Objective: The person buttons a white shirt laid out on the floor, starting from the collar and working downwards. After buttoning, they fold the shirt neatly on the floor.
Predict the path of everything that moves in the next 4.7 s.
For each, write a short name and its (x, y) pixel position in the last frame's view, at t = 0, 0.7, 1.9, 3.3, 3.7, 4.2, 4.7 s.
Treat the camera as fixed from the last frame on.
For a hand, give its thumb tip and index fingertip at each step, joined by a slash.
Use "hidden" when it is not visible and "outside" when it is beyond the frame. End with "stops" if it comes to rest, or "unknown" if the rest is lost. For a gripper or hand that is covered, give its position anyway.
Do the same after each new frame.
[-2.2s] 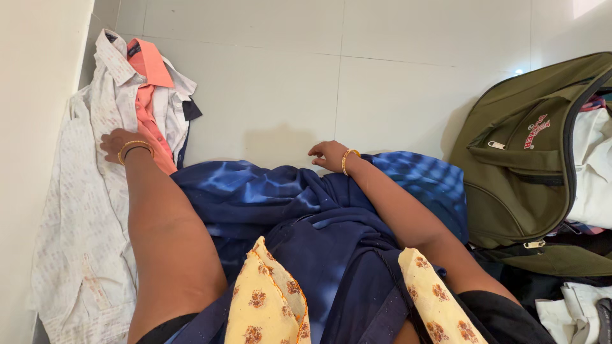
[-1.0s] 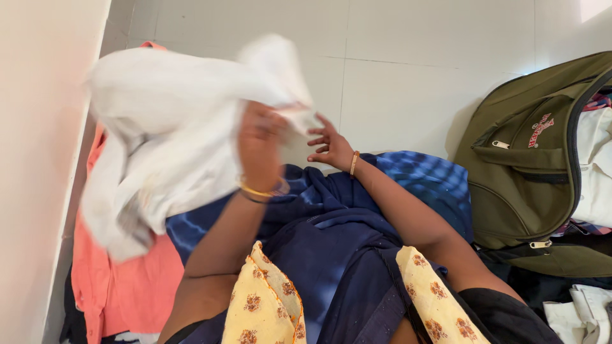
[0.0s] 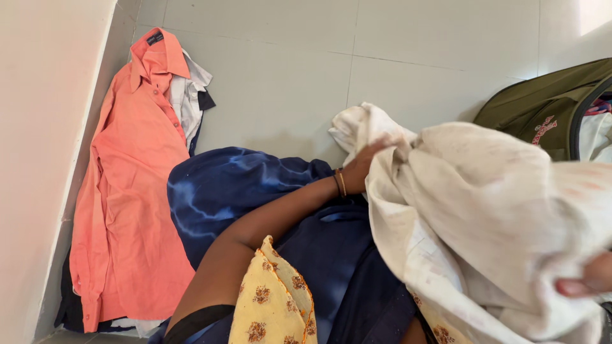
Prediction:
white patterned shirt: (469, 205) hidden (335, 94) (337, 107) (332, 104) stops
coral orange shirt: (132, 186) (132, 186) (93, 197) (116, 177) stops
left hand: (394, 189)/(401, 146) (297, 125)/(284, 110) (112, 97)/(86, 86) (254, 150)/(243, 142) (290, 138)/(306, 121) (280, 144)/(293, 131) (294, 123)/(298, 117)

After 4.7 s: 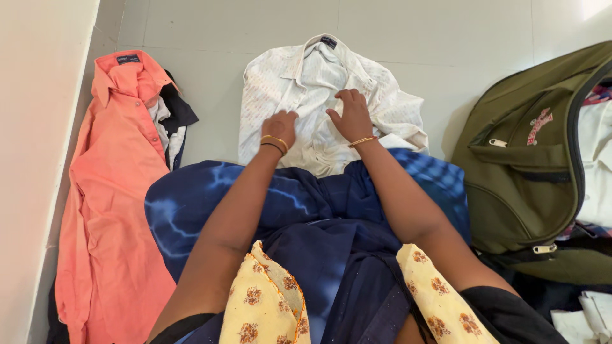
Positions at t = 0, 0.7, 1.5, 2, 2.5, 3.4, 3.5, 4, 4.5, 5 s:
white patterned shirt: (325, 107) (325, 117) (324, 116) (322, 120) (322, 122) (321, 127) stops
left hand: (289, 127)/(293, 121) (298, 127)/(294, 125) (278, 121)/(276, 120) (305, 131)/(301, 124) (298, 125)/(299, 123) (316, 126)/(310, 125) (317, 128)/(312, 125) (317, 125)/(318, 120) (321, 128)/(320, 124) (319, 123)/(317, 120)
right hand: (330, 115)/(338, 102) (349, 119)/(360, 121) (352, 105)/(360, 111) (321, 119)/(324, 116) (319, 138)/(318, 132) (321, 121)/(328, 122) (324, 119)/(330, 120) (332, 112)/(330, 112) (324, 116)/(330, 118) (324, 120)/(327, 118)

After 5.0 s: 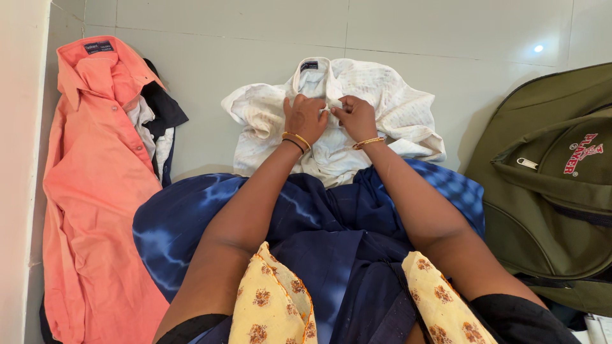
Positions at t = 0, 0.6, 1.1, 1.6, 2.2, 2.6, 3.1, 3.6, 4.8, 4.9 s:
left hand: (326, 113)/(324, 110) (324, 109)/(319, 106) (322, 107)/(316, 107) (324, 111)/(321, 109) (325, 107)/(324, 104) (323, 107)/(322, 104) (328, 104)/(324, 105) (329, 104)/(326, 102) (327, 101)/(325, 97) (324, 100)/(324, 94)

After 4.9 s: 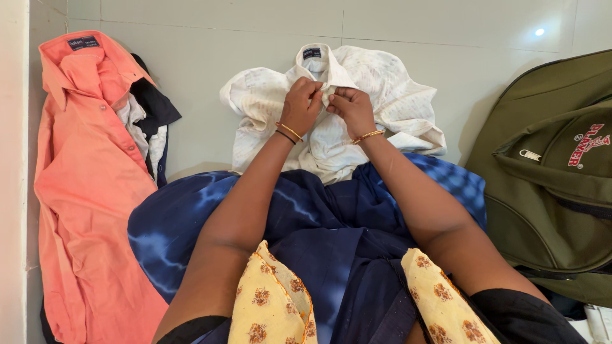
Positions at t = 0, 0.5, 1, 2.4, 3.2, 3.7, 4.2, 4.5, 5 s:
left hand: (320, 93)/(321, 87) (323, 99)/(323, 92) (325, 101)/(324, 95) (321, 101)/(319, 100) (327, 97)/(324, 96) stops

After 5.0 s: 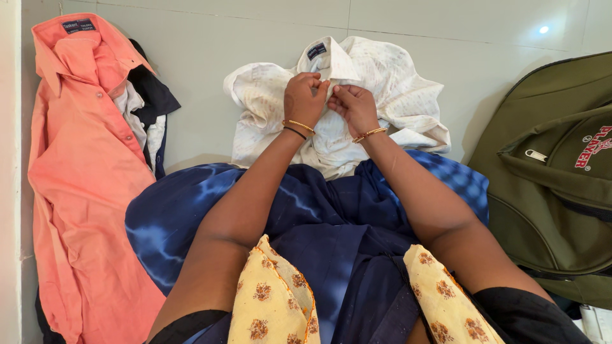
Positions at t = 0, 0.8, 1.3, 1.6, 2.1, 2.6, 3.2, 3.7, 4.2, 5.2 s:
left hand: (328, 84)/(322, 89) (327, 85)/(325, 89) (327, 89)/(320, 93) (326, 88)/(321, 90) (325, 86)/(320, 88) (331, 92)/(327, 92) (329, 87)/(327, 87) (325, 93)/(325, 82) (301, 81)/(299, 78) (317, 89)/(315, 90)
right hand: (337, 87)/(334, 93) (333, 90)/(335, 92) (332, 90)/(335, 96) (332, 90)/(334, 94) (332, 89)/(332, 91) (336, 91)/(331, 90) (334, 88)/(334, 89) (358, 67)/(357, 61) (342, 94)/(346, 89) (328, 98)/(327, 91)

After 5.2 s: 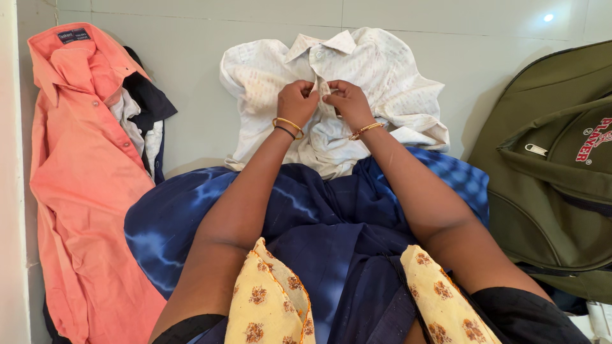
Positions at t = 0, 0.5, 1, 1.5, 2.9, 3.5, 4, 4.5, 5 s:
right hand: (325, 98)/(324, 91) (325, 91)/(324, 95) (324, 98)/(324, 99) (324, 98)/(324, 104) (327, 96)/(329, 100) (324, 96)/(327, 93) (325, 98)/(326, 92) (326, 99)/(329, 88) (323, 98)/(333, 88)

